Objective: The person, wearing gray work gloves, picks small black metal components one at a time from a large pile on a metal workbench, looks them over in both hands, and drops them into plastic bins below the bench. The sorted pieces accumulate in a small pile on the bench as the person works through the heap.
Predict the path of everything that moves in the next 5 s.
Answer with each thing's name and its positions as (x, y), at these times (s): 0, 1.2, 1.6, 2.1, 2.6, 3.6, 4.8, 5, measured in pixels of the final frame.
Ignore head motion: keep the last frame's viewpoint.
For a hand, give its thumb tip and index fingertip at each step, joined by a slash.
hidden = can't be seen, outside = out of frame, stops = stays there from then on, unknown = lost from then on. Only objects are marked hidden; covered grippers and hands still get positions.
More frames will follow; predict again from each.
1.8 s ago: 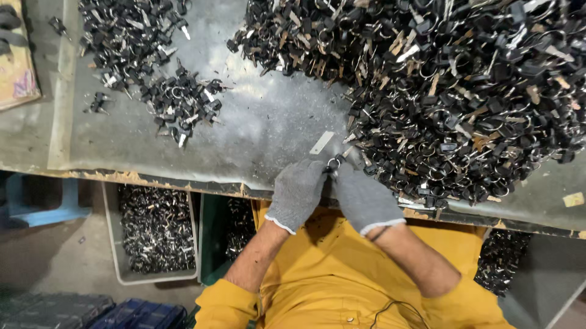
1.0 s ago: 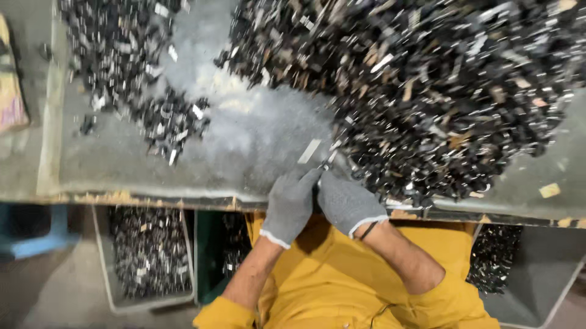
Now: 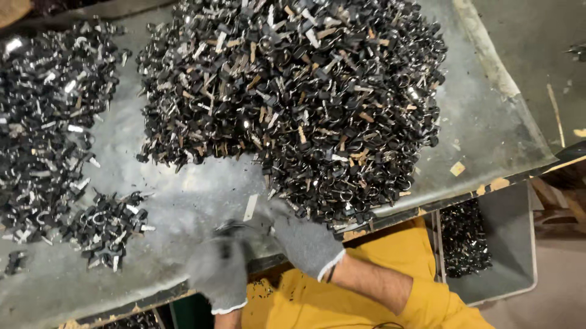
black-headed keys on a ring: (233, 230) (264, 225) (264, 216) (267, 213) (270, 220) (274, 230) (270, 228) (261, 234)
left hand: (230, 232)/(225, 235) (268, 227)/(264, 221) (268, 228)/(249, 212) (264, 232)/(264, 228) (263, 231)/(259, 218) (264, 238)/(261, 238) (274, 245)/(265, 253) (247, 238)/(253, 219)
right hand: (280, 244)/(285, 220) (291, 241)/(281, 206) (286, 241)/(285, 216) (284, 226)/(285, 219) (283, 236)/(277, 205) (284, 239)/(286, 220) (285, 238)/(281, 205) (276, 255)/(273, 228)

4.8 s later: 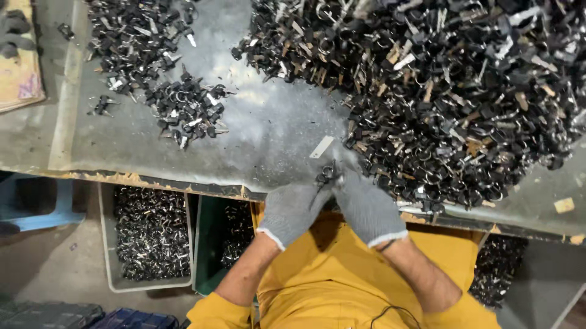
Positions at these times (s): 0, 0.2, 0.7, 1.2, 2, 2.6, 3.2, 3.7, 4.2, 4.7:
black-headed keys on a ring: (327, 175) (323, 176) (329, 174) (325, 170) (328, 174) (205, 143) stops
black-headed keys on a ring: hidden hidden hidden hidden hidden (343, 152) (336, 168) (329, 170) (328, 169) (330, 176)
left hand: (323, 193)/(311, 195) (309, 174)/(324, 158) (316, 181)/(318, 173) (313, 178)/(318, 171) (319, 187)/(316, 187) (347, 168)/(342, 156) (329, 178)/(323, 169) (324, 188)/(324, 174) (324, 178)/(319, 161) (320, 181)/(321, 174)
right hand: (337, 191)/(346, 158) (324, 202)/(332, 176) (336, 190)/(345, 159) (333, 182)/(339, 177) (334, 186)/(343, 176) (345, 204)/(352, 174) (338, 191)/(349, 170) (337, 190)/(347, 180) (343, 193)/(355, 183) (339, 193)/(351, 186)

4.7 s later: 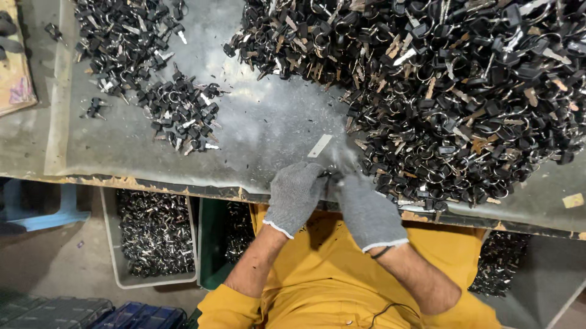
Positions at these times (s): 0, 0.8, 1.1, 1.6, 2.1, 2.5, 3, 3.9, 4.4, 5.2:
black-headed keys on a ring: (330, 175) (329, 169) (328, 166) (333, 165) (329, 168) (328, 170) (220, 111) stops
black-headed keys on a ring: hidden hidden hidden hidden hidden hidden hidden (333, 145) (335, 171) (332, 166)
left hand: (320, 180)/(320, 173) (318, 177)/(322, 171) (317, 177)/(317, 157) (313, 179)/(327, 167) (320, 183)/(318, 180) (322, 185)/(319, 184) (355, 111)/(348, 97) (327, 148)/(322, 143) (325, 183)/(325, 165) (320, 180)/(323, 175)
right hand: (339, 192)/(352, 184) (337, 186)/(341, 177) (336, 184)/(346, 182) (339, 189)/(345, 180) (342, 194)/(347, 171) (336, 189)/(347, 167) (336, 187)/(344, 173) (338, 202)/(341, 158) (339, 196)/(350, 172) (337, 184)/(344, 180)

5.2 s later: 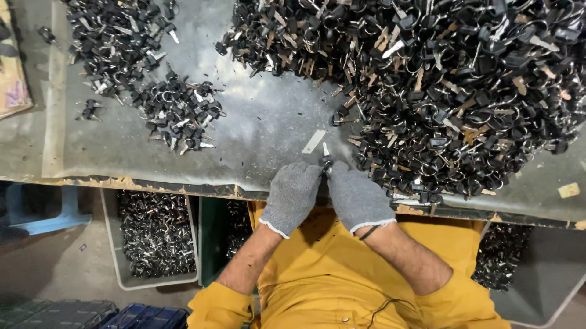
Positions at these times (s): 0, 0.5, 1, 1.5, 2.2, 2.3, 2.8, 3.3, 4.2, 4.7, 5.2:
black-headed keys on a ring: (327, 163) (326, 172) (327, 171) (323, 173) (323, 173) (320, 174) (324, 173) (325, 170) (327, 166) (322, 161) (326, 167)
left hand: (315, 177)/(318, 171) (312, 182)/(310, 182) (320, 186)/(311, 187) (317, 171)/(321, 162) (313, 178)/(316, 164) (314, 179)/(311, 155) (309, 182)/(314, 174) (311, 181)/(313, 173) (312, 179)/(316, 170) (311, 180)/(322, 168) (315, 183)/(312, 182)
right hand: (332, 180)/(340, 176) (341, 188)/(344, 182) (335, 183)/(344, 161) (335, 200)/(338, 176) (329, 201)/(333, 181) (329, 192)/(337, 168) (335, 185)/(349, 170) (326, 189)/(342, 165) (330, 179)/(339, 173) (335, 185)/(337, 165) (332, 192)/(341, 187)

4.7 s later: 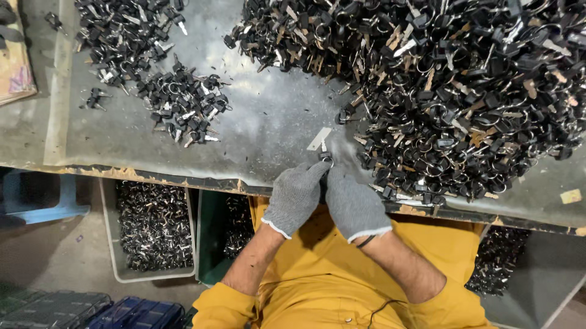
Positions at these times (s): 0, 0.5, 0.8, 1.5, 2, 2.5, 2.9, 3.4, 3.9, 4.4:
black-headed keys on a ring: (326, 158) (330, 165) (333, 165) (214, 121) stops
black-headed keys on a ring: (346, 114) (346, 114) (346, 114) (336, 113) (333, 162) (330, 161) (327, 165) (330, 165) (337, 166) (328, 163)
left hand: (314, 177)/(326, 165) (318, 180)/(315, 179) (321, 184)/(316, 185) (334, 121)/(334, 108) (329, 171)/(328, 163) (319, 175)/(317, 174) (317, 180)/(314, 183) (327, 189)/(320, 182) (327, 166)/(329, 154) (317, 169)/(318, 164)
right hand: (338, 183)/(341, 163) (334, 190)/(344, 185) (334, 186)/(345, 179) (334, 191)/(345, 165) (339, 191)/(347, 154) (334, 181)/(344, 166) (339, 188)/(345, 174) (335, 185)/(347, 178) (336, 192)/(350, 176) (329, 180)/(341, 169)

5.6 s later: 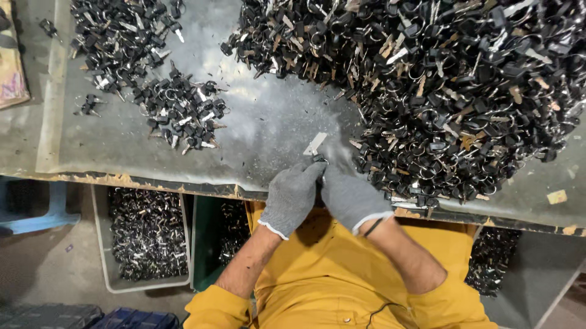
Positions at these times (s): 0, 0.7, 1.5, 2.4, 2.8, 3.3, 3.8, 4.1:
black-headed keys on a ring: (320, 161) (323, 166) (218, 128) stops
black-headed keys on a ring: hidden hidden (357, 162) (322, 165) (323, 169) (325, 166) (323, 171) (323, 171)
left hand: (311, 177)/(320, 165) (316, 184)/(312, 184) (345, 166)/(344, 156) (313, 177)/(316, 168) (314, 177)/(318, 169) (313, 176)/(315, 171) (312, 182)/(309, 184) (313, 183)/(311, 186)
right hand: (325, 184)/(332, 168) (327, 189)/(336, 172) (338, 204)/(349, 196) (328, 182)/(339, 162) (332, 181)/(339, 168) (328, 180)/(339, 160) (340, 190)/(343, 181) (325, 184)/(339, 171)

